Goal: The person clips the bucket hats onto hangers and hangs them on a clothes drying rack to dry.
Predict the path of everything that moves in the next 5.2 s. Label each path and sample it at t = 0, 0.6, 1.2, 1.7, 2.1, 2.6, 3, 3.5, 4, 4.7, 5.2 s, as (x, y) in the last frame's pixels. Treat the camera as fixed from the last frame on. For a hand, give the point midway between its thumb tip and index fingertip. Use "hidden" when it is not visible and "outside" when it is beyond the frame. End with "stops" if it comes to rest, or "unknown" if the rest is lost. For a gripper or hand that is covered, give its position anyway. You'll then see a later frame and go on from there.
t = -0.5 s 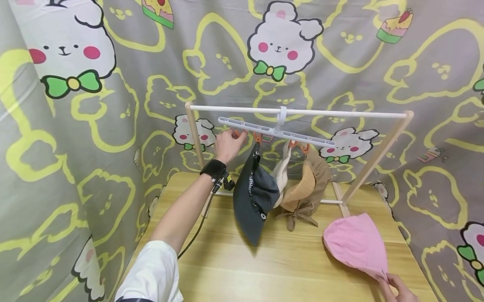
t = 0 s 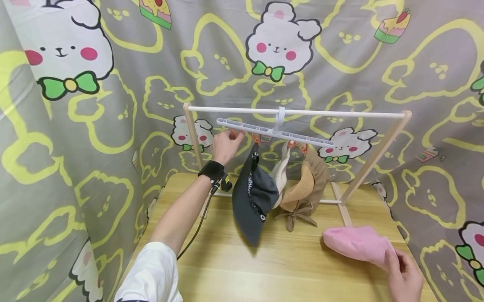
pink bucket hat: (360, 245) (360, 243) (315, 241) (271, 243) (251, 249) (224, 243) (219, 225) (219, 209) (222, 205) (229, 198) hidden
left hand: (241, 137) (242, 138) (243, 141) (243, 143) (243, 143) (243, 144) stops
right hand: (393, 253) (395, 233) (343, 212) (297, 202) (276, 202) (248, 188) (244, 176) (245, 164) (241, 160) (244, 149) unknown

